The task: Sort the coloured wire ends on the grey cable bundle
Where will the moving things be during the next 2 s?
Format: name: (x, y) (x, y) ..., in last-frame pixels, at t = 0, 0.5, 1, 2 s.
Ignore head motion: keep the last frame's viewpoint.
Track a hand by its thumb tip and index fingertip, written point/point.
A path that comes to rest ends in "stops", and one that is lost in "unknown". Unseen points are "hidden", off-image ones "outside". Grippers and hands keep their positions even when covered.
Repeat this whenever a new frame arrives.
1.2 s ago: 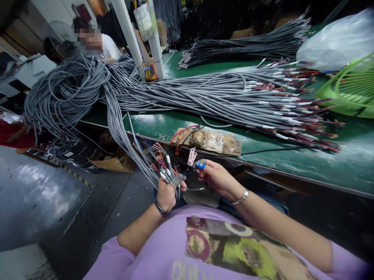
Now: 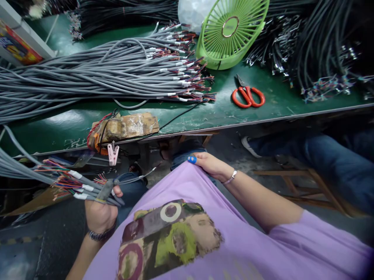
grey cable bundle with coloured wire ends: (63, 181) (61, 180) (75, 193) (85, 193)
left hand: (112, 181)/(113, 183) (112, 182)/(112, 185) (111, 181)/(115, 185) (115, 172)/(122, 176)
right hand: (188, 160)/(194, 164) (186, 157)/(192, 161) (149, 174)/(155, 177) (111, 142)/(115, 157)

